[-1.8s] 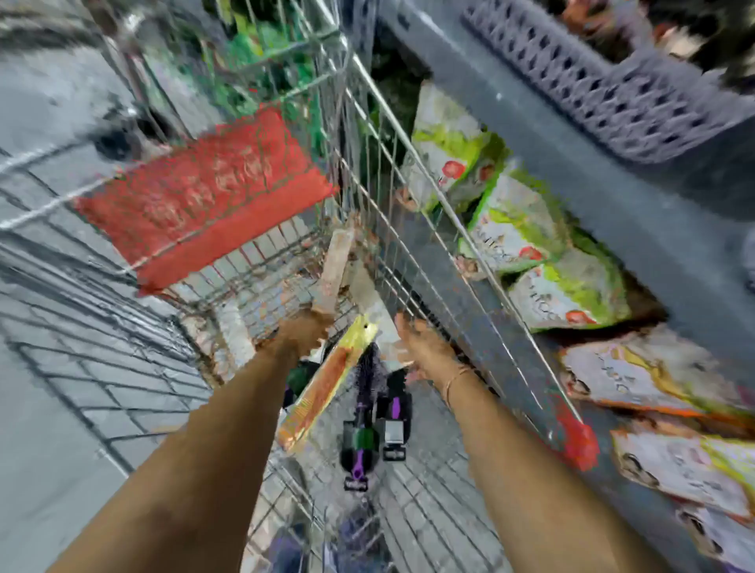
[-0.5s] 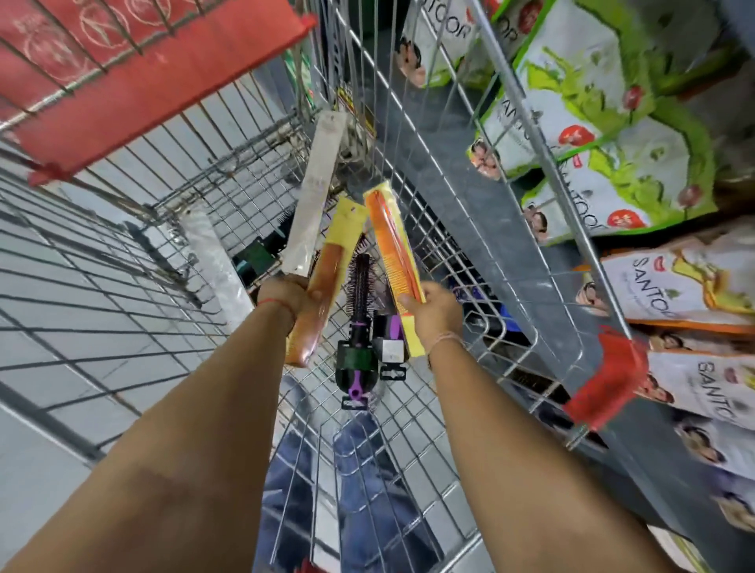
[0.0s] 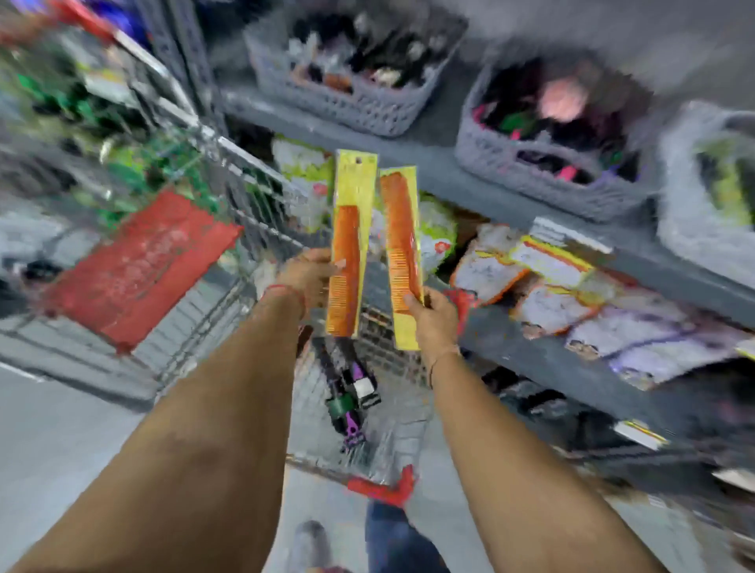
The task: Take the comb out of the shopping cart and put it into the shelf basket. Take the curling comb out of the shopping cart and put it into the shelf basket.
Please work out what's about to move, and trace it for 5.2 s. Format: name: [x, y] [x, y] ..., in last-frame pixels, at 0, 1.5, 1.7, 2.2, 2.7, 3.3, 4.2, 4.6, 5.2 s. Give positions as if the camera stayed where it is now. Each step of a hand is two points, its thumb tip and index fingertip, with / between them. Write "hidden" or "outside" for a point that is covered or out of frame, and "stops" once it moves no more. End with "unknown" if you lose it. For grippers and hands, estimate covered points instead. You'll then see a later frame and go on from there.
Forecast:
orange comb in yellow packet: [349, 245] [719, 192] stops
orange comb in yellow packet: [402, 256] outside stops
black and purple round brush: [337, 396] [337, 396] [337, 396] [337, 396] [336, 392] [318, 382] [313, 306] [466, 114] [532, 97]
black and purple round brush with white label: [356, 372] [356, 372] [356, 372] [356, 372] [350, 360] [344, 345] [365, 299] [640, 105] [644, 102]
left hand: [342, 275]/[358, 278] [686, 85]/[705, 111] [463, 107]/[477, 147] [264, 289]/[271, 305] [340, 371]/[321, 383] [334, 386]/[311, 391] [326, 344]/[323, 326] [456, 185]/[473, 166] [532, 71]/[497, 96]
right hand: [404, 299]/[401, 299] outside [580, 100]/[578, 130] [337, 257]/[346, 272] [340, 368]/[354, 346] [349, 348]/[357, 347] [370, 341]/[384, 321] [576, 212]/[641, 199] [604, 126]/[627, 137]

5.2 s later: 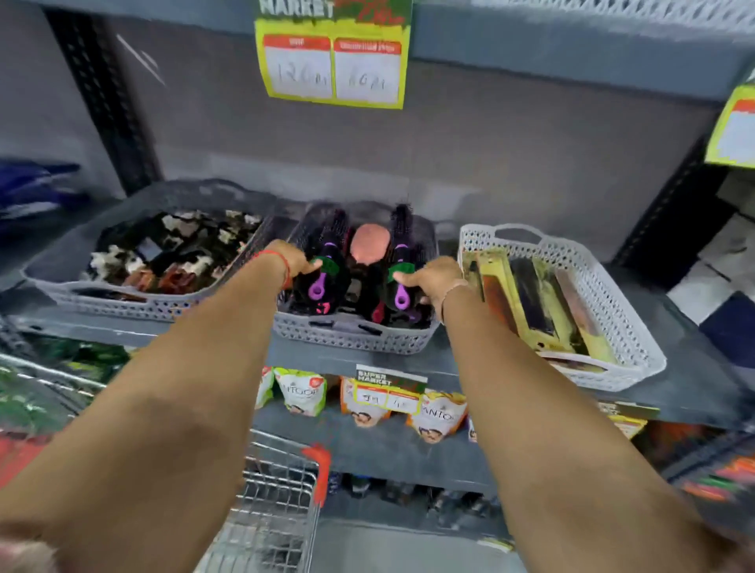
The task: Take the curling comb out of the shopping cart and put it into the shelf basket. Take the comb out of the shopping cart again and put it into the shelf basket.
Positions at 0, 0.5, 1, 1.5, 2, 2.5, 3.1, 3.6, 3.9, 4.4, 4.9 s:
orange comb in yellow packet with white back: outside outside outside outside outside outside outside [111, 550] [118, 430] [433, 267] [513, 289]
orange comb in yellow packet with white back: [110, 529] [110, 529] [110, 529] [110, 529] [123, 518] [176, 512] [188, 521] [171, 495] [174, 418] [555, 289] [604, 300]
black and purple round brush with white label: [402, 260] [379, 266] hidden hidden hidden hidden hidden hidden hidden hidden [415, 283]
left hand: [315, 244]/[301, 261] [293, 250]/[280, 271] outside outside outside outside outside outside/[127, 565] [125, 462]/[116, 457] [423, 277]/[417, 252] [516, 299]/[506, 280]
right hand: [387, 276]/[408, 281] [352, 270]/[384, 262] [71, 407]/[100, 422] [150, 497]/[172, 500] [116, 545]/[128, 537] [186, 527]/[188, 502] [204, 535]/[208, 517] [189, 524]/[191, 507] [196, 462]/[203, 444] [548, 318]/[560, 303] [605, 315]/[602, 300]

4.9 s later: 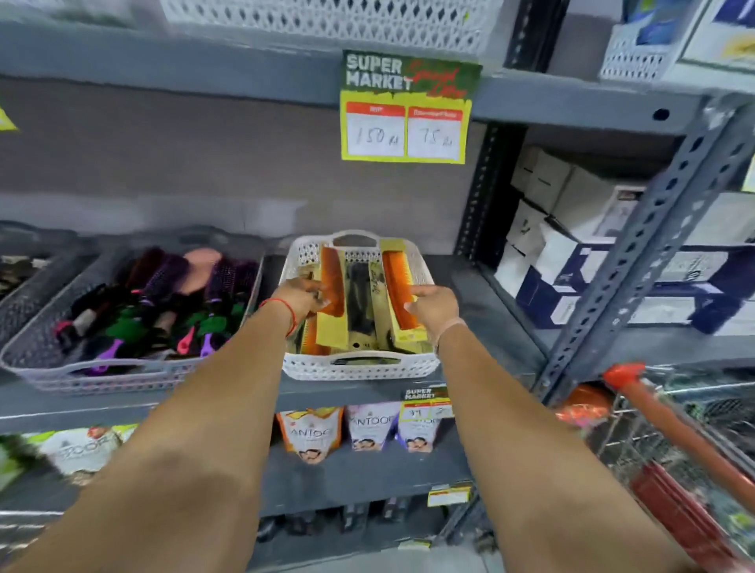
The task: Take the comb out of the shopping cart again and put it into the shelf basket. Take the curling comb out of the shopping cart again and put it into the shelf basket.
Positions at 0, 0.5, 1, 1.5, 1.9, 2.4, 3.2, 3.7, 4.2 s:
orange comb in yellow packet with white back: [403, 293] [377, 315] stops
black and teal round brush: outside outside outside outside outside outside outside outside [47, 278]
black and purple round brush: outside outside outside outside outside outside outside outside [161, 275]
left hand: [326, 306]/[324, 288] [271, 257]/[272, 278] outside outside outside outside outside outside outside
right hand: [406, 307]/[408, 293] [322, 266]/[334, 267] outside outside outside outside outside outside [183, 291]/[218, 274]

